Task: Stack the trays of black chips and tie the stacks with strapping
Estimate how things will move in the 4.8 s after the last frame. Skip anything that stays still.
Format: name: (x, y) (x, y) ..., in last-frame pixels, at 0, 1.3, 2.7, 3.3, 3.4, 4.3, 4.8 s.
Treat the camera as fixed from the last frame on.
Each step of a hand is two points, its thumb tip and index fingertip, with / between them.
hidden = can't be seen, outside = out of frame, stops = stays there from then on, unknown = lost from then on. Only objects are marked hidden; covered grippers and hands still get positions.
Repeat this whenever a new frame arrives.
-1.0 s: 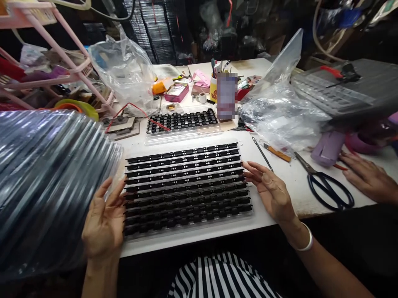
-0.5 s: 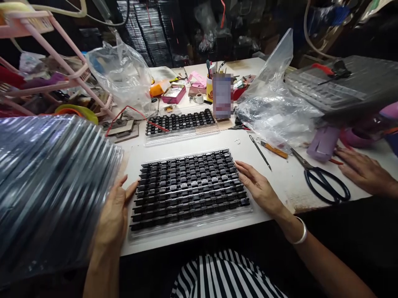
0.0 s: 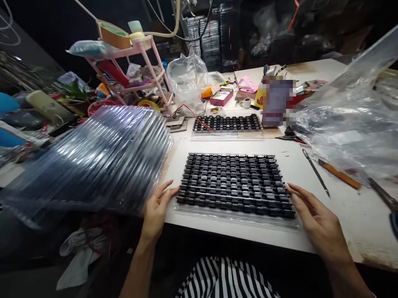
clear ribbed plastic tray lid: (99, 149) (99, 149) (175, 126) (231, 167) (232, 170) (225, 178) (231, 182)
left hand: (171, 190)/(172, 181) (197, 218)/(205, 201) (146, 203)/(136, 177) (169, 183)/(166, 168) (168, 185)/(166, 170) (194, 171)/(192, 161) (185, 169)/(186, 162)
right hand: (292, 197)/(289, 185) (296, 202)/(291, 192) (372, 202)/(339, 179) (314, 210)/(307, 183) (314, 214)/(306, 187) (280, 177)/(275, 163) (284, 170)/(283, 159)

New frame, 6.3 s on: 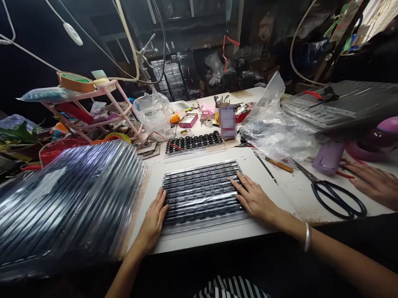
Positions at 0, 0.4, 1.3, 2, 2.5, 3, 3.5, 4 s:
clear tray of black chips: (203, 195) (214, 233) (203, 191) (208, 197) (209, 197) (205, 195) (203, 193) (199, 197)
clear ribbed plastic tray lid: (203, 193) (214, 230) (204, 190) (208, 196) (209, 196) (205, 193) (203, 192) (199, 195)
left hand: (168, 204)/(168, 189) (144, 255)/(159, 232) (146, 176)/(150, 188) (164, 194)/(163, 185) (163, 194)/(163, 185) (175, 202)/(174, 188) (179, 202)/(176, 186) (160, 211)/(160, 198)
right hand: (235, 194)/(230, 180) (280, 232)/(255, 217) (242, 162)/(246, 171) (220, 174)/(213, 171) (200, 171)/(200, 172) (218, 215)/(212, 191) (219, 209)/(212, 190) (224, 184)/(223, 186)

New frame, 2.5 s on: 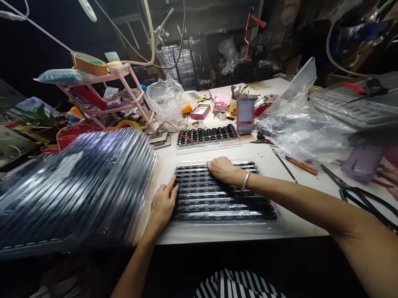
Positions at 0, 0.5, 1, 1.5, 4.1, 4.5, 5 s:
clear tray of black chips: (221, 193) (217, 191) (216, 190) (213, 196) (217, 188) stops
clear ribbed plastic tray lid: (221, 191) (218, 189) (215, 187) (212, 189) (97, 161) (111, 157) (111, 157)
left hand: (176, 186)/(174, 176) (188, 196)/(187, 181) (191, 195)/(188, 179) (174, 203)/(172, 190) (113, 183)/(123, 176) (159, 189)/(157, 185) (163, 191)/(161, 185)
right hand: (214, 165)/(213, 167) (233, 212)/(227, 187) (235, 206)/(227, 186) (241, 181)/(238, 183) (248, 158)/(247, 159) (248, 158)/(247, 160) (255, 153)/(253, 156)

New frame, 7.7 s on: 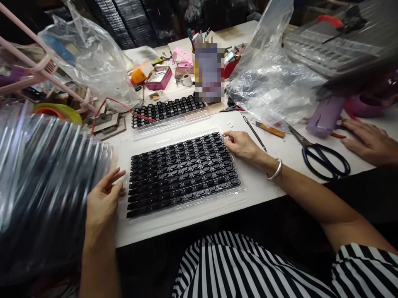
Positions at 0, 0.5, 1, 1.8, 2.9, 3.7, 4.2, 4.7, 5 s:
clear tray of black chips: (183, 172) (182, 179) (182, 179) (182, 179) (180, 176) (182, 175) (195, 219) (170, 181) (181, 181)
clear ribbed plastic tray lid: (19, 157) outside outside (158, 144) (178, 176) (181, 174) (194, 223) (170, 180) (181, 181)
left hand: (126, 180)/(119, 168) outside outside (96, 219)/(97, 193) unknown
right hand: (226, 141)/(220, 137) (225, 140)/(221, 135) (227, 138)/(225, 134) (245, 165)/(231, 150) (191, 181)/(189, 152) (203, 168)/(202, 148) (266, 202)/(240, 183) (253, 161)/(245, 148) (222, 140)/(230, 148)

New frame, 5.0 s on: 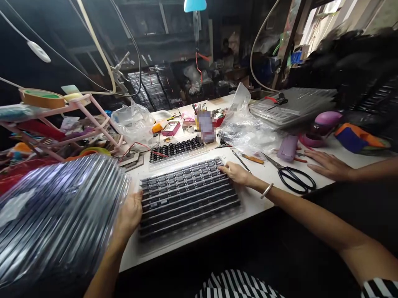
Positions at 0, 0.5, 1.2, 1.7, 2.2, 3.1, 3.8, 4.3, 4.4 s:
clear tray of black chips: (188, 199) (190, 203) (189, 207) (193, 205) (192, 202) (189, 203) (189, 204) (186, 203) (185, 204)
left hand: (139, 188)/(142, 198) (177, 195)/(171, 181) (141, 200)/(140, 191) (158, 200)/(155, 191) (163, 195)/(156, 187) (182, 209)/(178, 192) (181, 210)/(180, 193) (186, 213)/(178, 193) (188, 216)/(178, 193)
right hand: (217, 164)/(224, 171) (208, 182)/(206, 171) (205, 203)/(202, 182) (205, 202)/(202, 182) (205, 202)/(202, 182) (213, 189)/(206, 182) (196, 228)/(194, 201) (193, 228)/(189, 200) (196, 216)/(192, 191)

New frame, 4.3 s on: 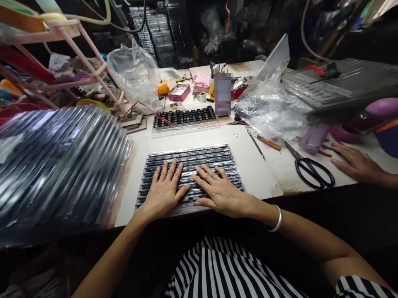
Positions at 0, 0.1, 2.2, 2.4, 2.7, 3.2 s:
clear tray of black chips: (190, 176) (189, 176) hidden hidden hidden (270, 234)
clear ribbed plastic tray lid: (190, 175) (189, 175) hidden hidden hidden (271, 233)
right hand: (195, 202)/(194, 174) (199, 191)/(198, 165) unknown

